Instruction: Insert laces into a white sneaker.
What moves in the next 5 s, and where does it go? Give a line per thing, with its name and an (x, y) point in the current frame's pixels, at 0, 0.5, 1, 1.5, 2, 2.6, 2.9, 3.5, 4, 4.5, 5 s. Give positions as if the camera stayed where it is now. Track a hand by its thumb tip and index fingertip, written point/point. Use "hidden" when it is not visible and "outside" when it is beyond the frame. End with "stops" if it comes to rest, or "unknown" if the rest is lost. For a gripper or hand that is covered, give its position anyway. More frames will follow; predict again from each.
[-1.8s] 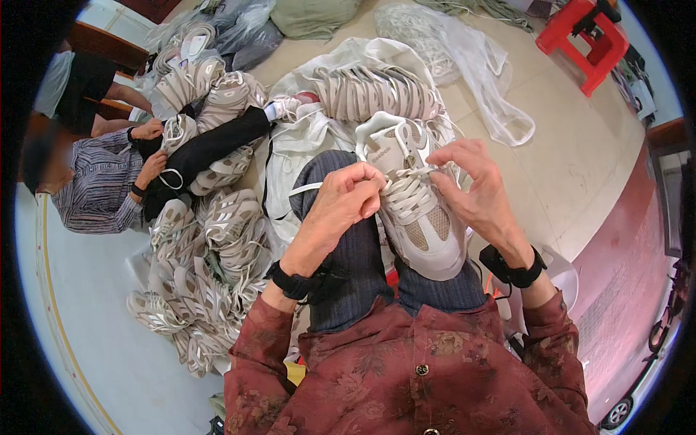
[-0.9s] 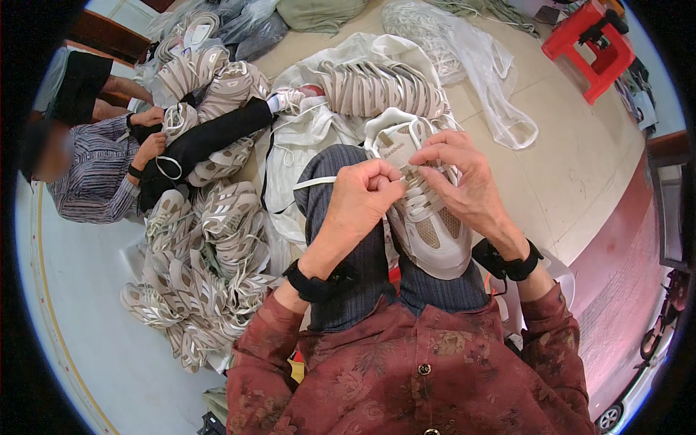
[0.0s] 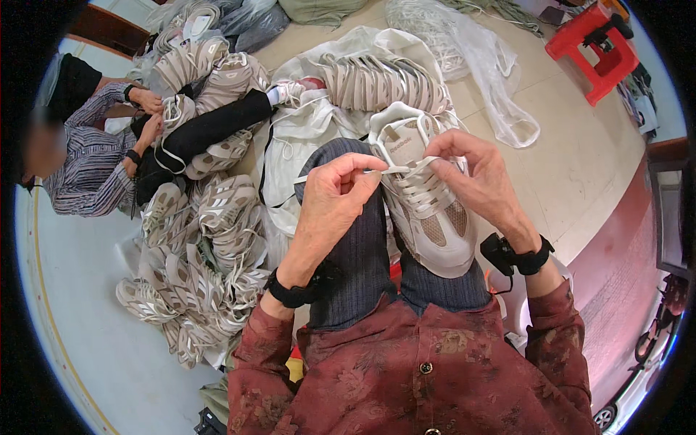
white shoelace: (411, 174) (411, 176) (413, 168) (416, 170) (417, 178) (421, 167) (424, 165) (421, 165) (420, 165) (405, 172) (400, 170)
left hand: (375, 176)/(384, 169) (388, 179)/(394, 173) (388, 177)/(398, 165) (406, 172)/(407, 164) (399, 191)/(397, 198) (399, 169)/(386, 182) (376, 162)/(369, 159) (380, 177)/(373, 183) (398, 181)/(385, 178) stops
right hand: (432, 166)/(430, 161) (426, 164)/(431, 166) (416, 133)/(415, 132) (411, 147)/(408, 141) (433, 167)/(435, 161) (483, 140)/(480, 134) (510, 130)/(506, 123) (515, 137)/(511, 130) (509, 126)/(501, 117) (438, 183)/(422, 172) (437, 184)/(432, 180)

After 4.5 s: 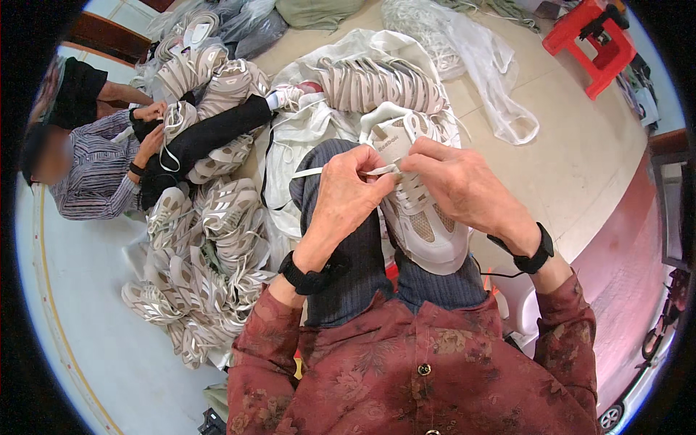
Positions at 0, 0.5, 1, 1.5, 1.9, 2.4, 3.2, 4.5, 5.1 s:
white shoelace: (396, 170) (391, 168) (393, 169) (403, 170) (405, 168) stops
left hand: (392, 177)/(379, 177) (391, 176)/(377, 176) (392, 177)/(378, 175) (384, 166)/(379, 175) (383, 165)/(377, 175) (378, 175)/(374, 185) (258, 198)/(268, 204) (133, 289)/(134, 281) (325, 180)/(327, 181)
right hand: (428, 180)/(412, 169) (428, 181)/(422, 177) (416, 174)/(410, 172) (423, 160)/(419, 153) (433, 158)/(426, 151) (443, 160)/(437, 150) (463, 157)/(461, 152) (614, 140)/(609, 130) (471, 147)/(461, 139)

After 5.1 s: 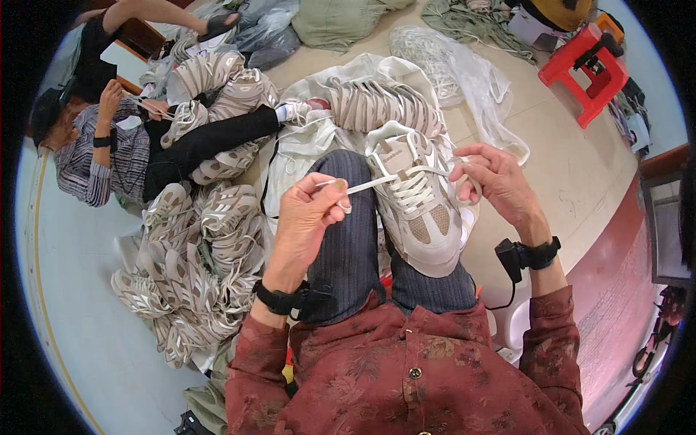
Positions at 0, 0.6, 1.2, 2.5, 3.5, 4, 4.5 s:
white shoelace: (409, 176) (411, 177) (412, 176) (410, 181) (398, 193) (398, 193) (410, 175)
left hand: (336, 182)/(338, 183) (361, 176)/(367, 179) (356, 165)/(359, 172) (381, 188)/(379, 200) (379, 191)/(375, 200) (379, 191)/(375, 195) (380, 197)/(381, 192)
right hand: (466, 163)/(457, 157) (445, 166)/(443, 169) (444, 164)/(444, 167) (433, 164)/(436, 159) (400, 178)/(396, 177) (397, 178)/(400, 178) (501, 101)/(503, 99)

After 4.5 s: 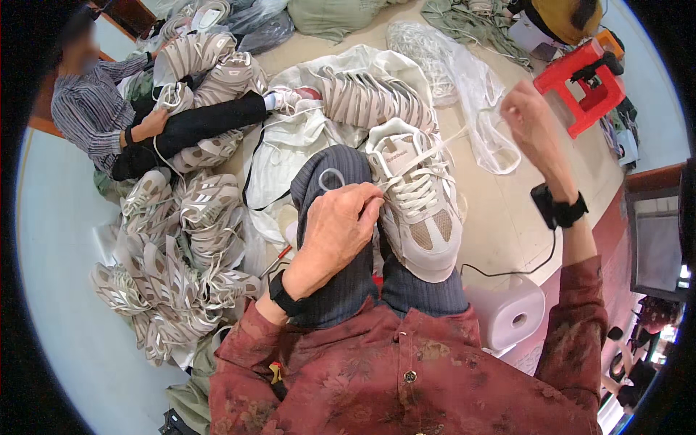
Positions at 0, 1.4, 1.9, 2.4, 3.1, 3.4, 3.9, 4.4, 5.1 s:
white shoelace: (410, 176) (410, 175) (411, 172) (426, 177) (390, 174) (387, 174) (389, 167) (405, 178) (407, 171)
white and beige sneaker: (416, 203) (417, 202) (417, 202) (422, 202) (415, 204) (415, 203) (386, 179) (386, 179) (415, 201)
left hand: (379, 199)/(379, 192) (364, 214)/(360, 208) (374, 188)/(384, 168) (418, 173)/(420, 181) (333, 156)/(345, 164) (334, 156)/(347, 163) (347, 168)/(331, 135) (386, 199)/(399, 197) (351, 175)/(368, 169)
right hand: (508, 109)/(509, 107) (479, 128)/(480, 127) (554, 72)/(554, 71) (506, 11)/(502, 9) (427, 169)/(427, 164) (427, 163)/(433, 161) (326, 235)/(324, 231) (431, 181)/(432, 172) (453, 168)/(456, 165)

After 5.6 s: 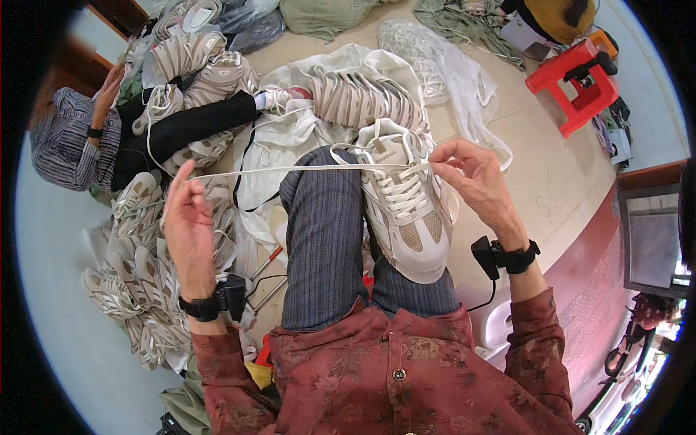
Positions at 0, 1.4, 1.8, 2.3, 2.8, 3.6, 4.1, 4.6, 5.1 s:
white shoelace: (396, 170) (354, 165) (350, 168) (355, 171) (356, 186) (357, 176) (361, 173) (400, 173) (401, 179)
white and beige sneaker: (408, 202) (399, 215) (399, 217) (402, 218) (409, 222) (410, 216) (408, 211) (407, 204) (407, 203)
left hand: (186, 183)/(189, 161) (99, 221)/(99, 204) (96, 226)/(95, 208) (82, 232)/(86, 207) (82, 229)/(95, 190) (332, 165)/(343, 171) (345, 167)/(357, 177) (366, 181)/(362, 188) (354, 172)/(350, 180)
right hand: (437, 167)/(434, 160) (386, 176)/(386, 167) (389, 177)/(384, 169) (381, 206)/(373, 202) (394, 201)/(382, 188) (390, 198)/(386, 190) (387, 199)/(387, 193) (509, 169)/(504, 161) (554, 200)/(549, 194)

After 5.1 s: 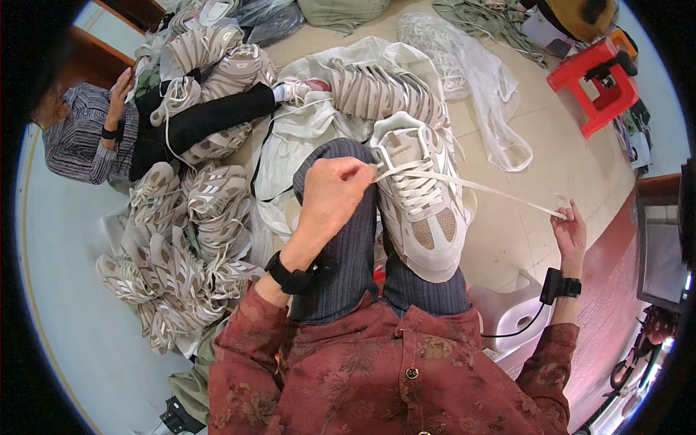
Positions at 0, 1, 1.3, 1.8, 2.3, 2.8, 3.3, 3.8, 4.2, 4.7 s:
white shoelace: (419, 175) (414, 176) (418, 175) (415, 173) (414, 173) (405, 182) (401, 183) (394, 182) (396, 187) (424, 172)
left hand: (368, 166)/(366, 174) (382, 174)/(373, 179) (383, 172)/(377, 177) (385, 170)/(375, 177) (384, 170)/(376, 175) (375, 173)/(372, 184) (379, 170)/(371, 175) (372, 163)/(375, 159) (372, 165)/(391, 153) (390, 178)/(388, 171)
right hand: (574, 204)/(569, 197) (501, 176)/(496, 177) (461, 159)/(455, 160) (443, 155)/(439, 154) (436, 152)/(432, 150) (410, 158)/(409, 158) (405, 169)/(399, 169) (401, 171)/(395, 161) (402, 170)/(394, 160) (503, 112)/(499, 105)

